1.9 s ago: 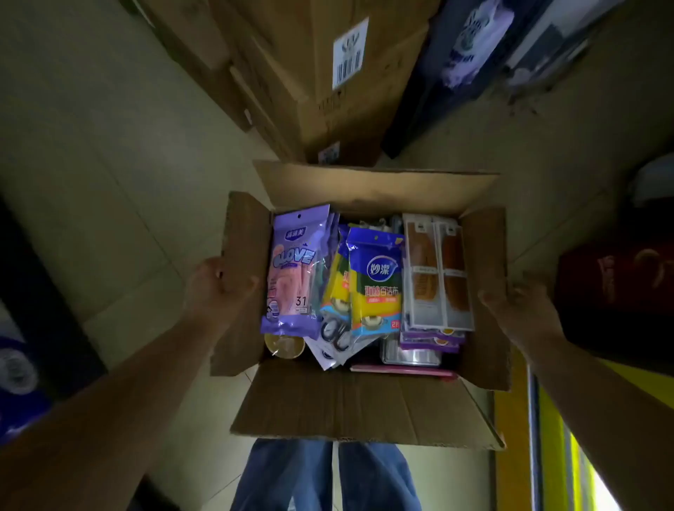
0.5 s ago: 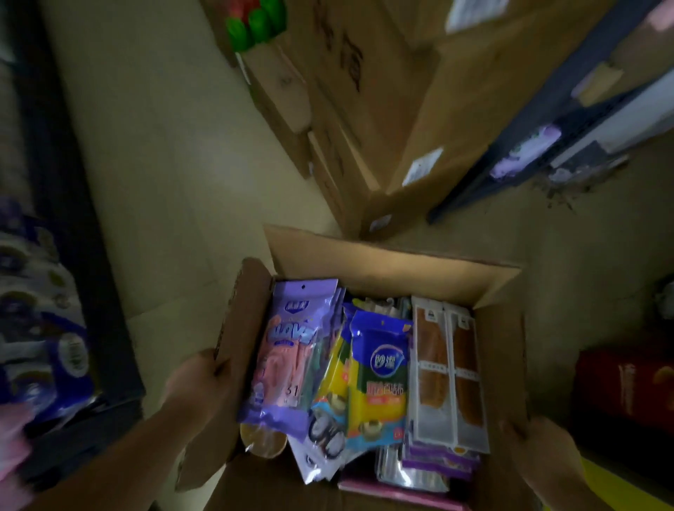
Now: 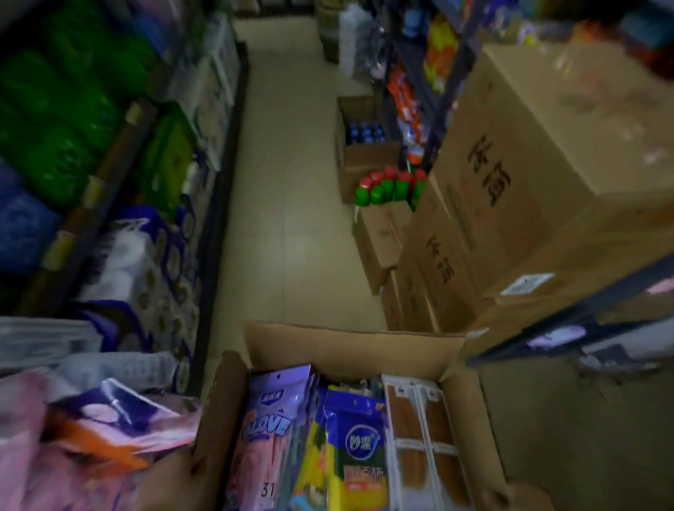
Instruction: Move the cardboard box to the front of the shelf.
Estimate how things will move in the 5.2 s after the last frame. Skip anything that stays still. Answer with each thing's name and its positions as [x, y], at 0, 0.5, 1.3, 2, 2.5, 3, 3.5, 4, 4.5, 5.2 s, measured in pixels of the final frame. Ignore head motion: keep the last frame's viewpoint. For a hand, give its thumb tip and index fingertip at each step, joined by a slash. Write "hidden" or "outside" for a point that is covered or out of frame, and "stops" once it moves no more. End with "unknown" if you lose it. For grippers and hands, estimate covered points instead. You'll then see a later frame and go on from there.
open cardboard box: hidden [317, 385] [299, 232] [265, 95] [266, 30] outside outside outside outside outside

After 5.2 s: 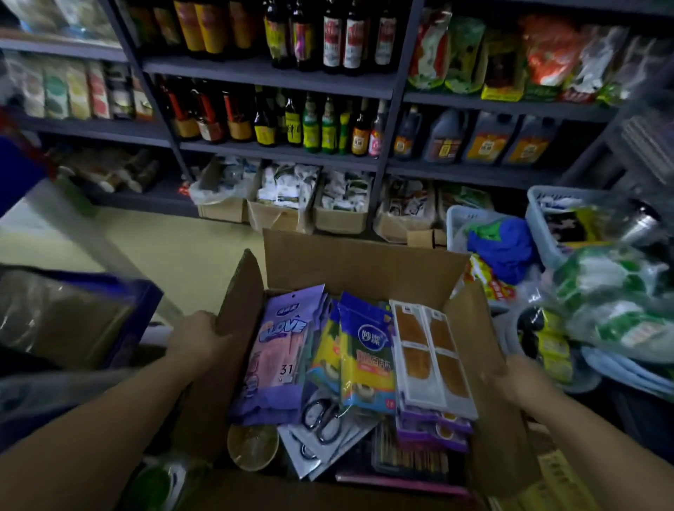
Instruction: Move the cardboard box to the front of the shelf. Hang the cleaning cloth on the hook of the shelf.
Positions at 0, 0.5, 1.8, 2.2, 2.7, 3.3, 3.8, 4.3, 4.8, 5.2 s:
open cardboard box: [351, 379] [354, 246] [355, 245] [354, 245] [366, 247] [365, 248] [363, 240] stops
blue and yellow cleaning cloth pack: [368, 352] [368, 352] [368, 352] [368, 352] [368, 352] [368, 352] [368, 352] [369, 259] [356, 242] [386, 184]
blue and yellow cleaning cloth pack: [329, 350] [329, 350] [329, 350] [329, 350] [329, 350] [329, 350] [329, 350] [356, 253] [342, 237] [370, 176]
left hand: [232, 331]/[221, 336] [274, 221]/[267, 224] [305, 243]/[302, 246] [305, 244]/[303, 247] [317, 249]/[315, 251] [317, 250]/[309, 246] [343, 258]/[340, 252] [372, 260]/[354, 260] [351, 243]/[352, 240] [383, 172]/[378, 181]
right hand: [479, 372]/[492, 386] [450, 270]/[459, 285] [407, 261]/[410, 267] [406, 262]/[411, 269] [416, 264]/[418, 268] [415, 265]/[418, 266] [385, 266]/[389, 260] [378, 254]/[377, 262] [370, 238]/[375, 245] [390, 185]/[396, 187]

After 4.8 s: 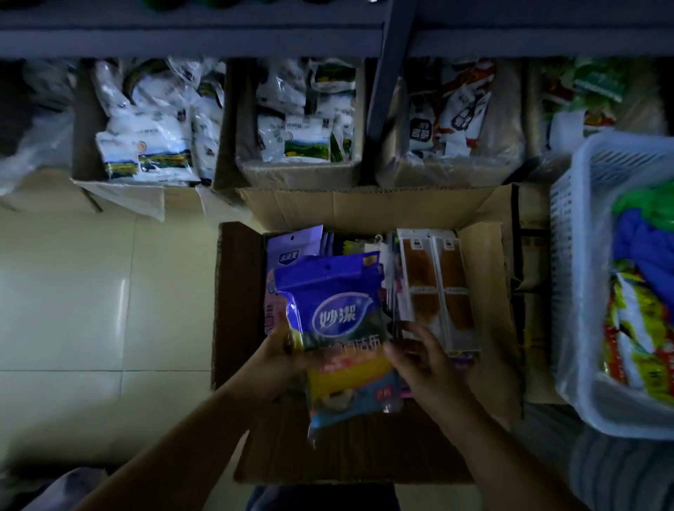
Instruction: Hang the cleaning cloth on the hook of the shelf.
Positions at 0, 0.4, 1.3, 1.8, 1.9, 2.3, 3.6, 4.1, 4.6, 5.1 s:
blue and yellow cleaning cloth pack: [342, 342] [428, 339] hidden hidden hidden hidden hidden hidden hidden hidden
blue and yellow cleaning cloth pack: [300, 332] [345, 314] hidden hidden hidden hidden hidden hidden hidden hidden
left hand: [327, 359]/[330, 325] [574, 490]/[428, 274] unknown
right hand: [383, 343]/[394, 318] [556, 414]/[549, 308] unknown

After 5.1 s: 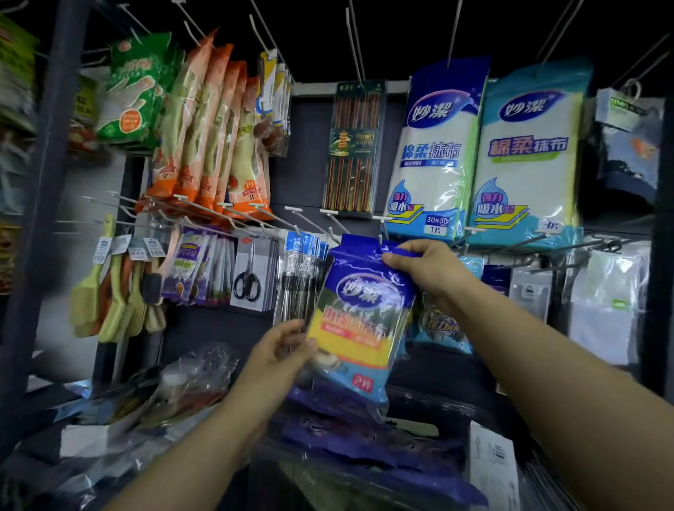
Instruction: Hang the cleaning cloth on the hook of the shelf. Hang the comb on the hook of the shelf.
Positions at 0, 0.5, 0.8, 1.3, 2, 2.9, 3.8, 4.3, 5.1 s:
blue and yellow cleaning cloth pack: [361, 316] [371, 300] [368, 303] hidden hidden hidden hidden hidden hidden
left hand: [315, 342]/[311, 324] [271, 346]/[275, 335] [251, 362]/[254, 350] [64, 510]/[64, 496] unknown
right hand: [381, 256]/[388, 256] [387, 229]/[385, 237] [390, 233]/[391, 242] [279, 347]/[287, 320] unknown

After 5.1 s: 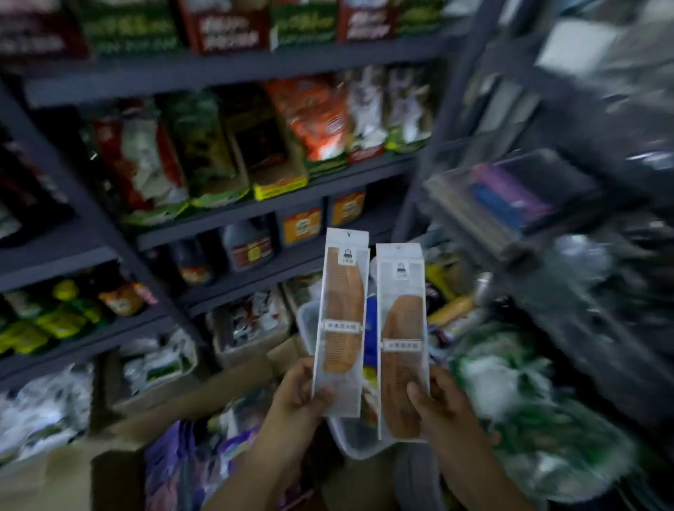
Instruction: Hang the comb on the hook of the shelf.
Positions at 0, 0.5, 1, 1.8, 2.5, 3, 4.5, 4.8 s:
packaged wooden comb: [401, 342] outside hidden hidden hidden hidden hidden hidden
packaged wooden comb: [342, 325] outside hidden hidden hidden hidden hidden hidden
left hand: [342, 393]/[334, 372] outside unknown
right hand: [398, 382]/[403, 368] outside unknown

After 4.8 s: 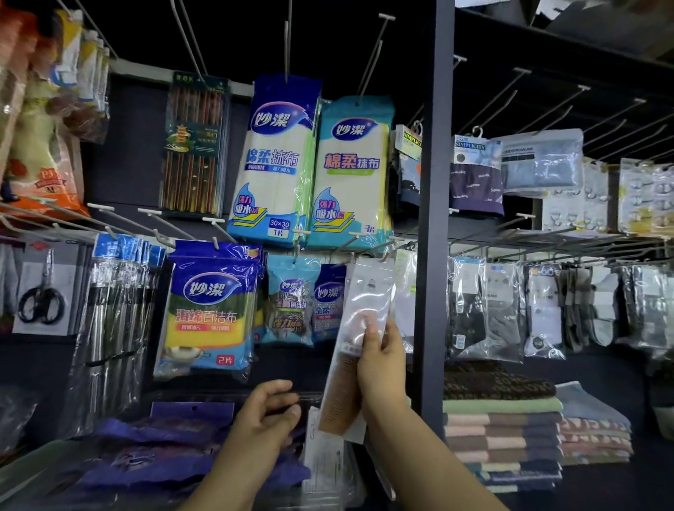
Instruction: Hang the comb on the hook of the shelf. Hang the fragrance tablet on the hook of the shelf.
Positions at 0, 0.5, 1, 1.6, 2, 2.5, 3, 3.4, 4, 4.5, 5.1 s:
packaged wooden comb: [358, 350] [372, 324] [376, 329] [375, 332] [372, 322] [362, 320] [363, 316] [349, 339] hidden hidden hidden
left hand: [296, 408]/[295, 387] [280, 414]/[282, 399] [282, 419]/[285, 404] [281, 422]/[284, 408] [281, 421]/[285, 409] [309, 448]/[287, 403] [264, 411]/[272, 399] [152, 423]/[156, 407] unknown
right hand: [368, 319]/[375, 304] [386, 301]/[395, 288] [387, 307]/[406, 286] [388, 314]/[398, 292] [366, 299]/[393, 288] [373, 291]/[379, 284] [356, 316]/[371, 301] [254, 396]/[253, 378] unknown

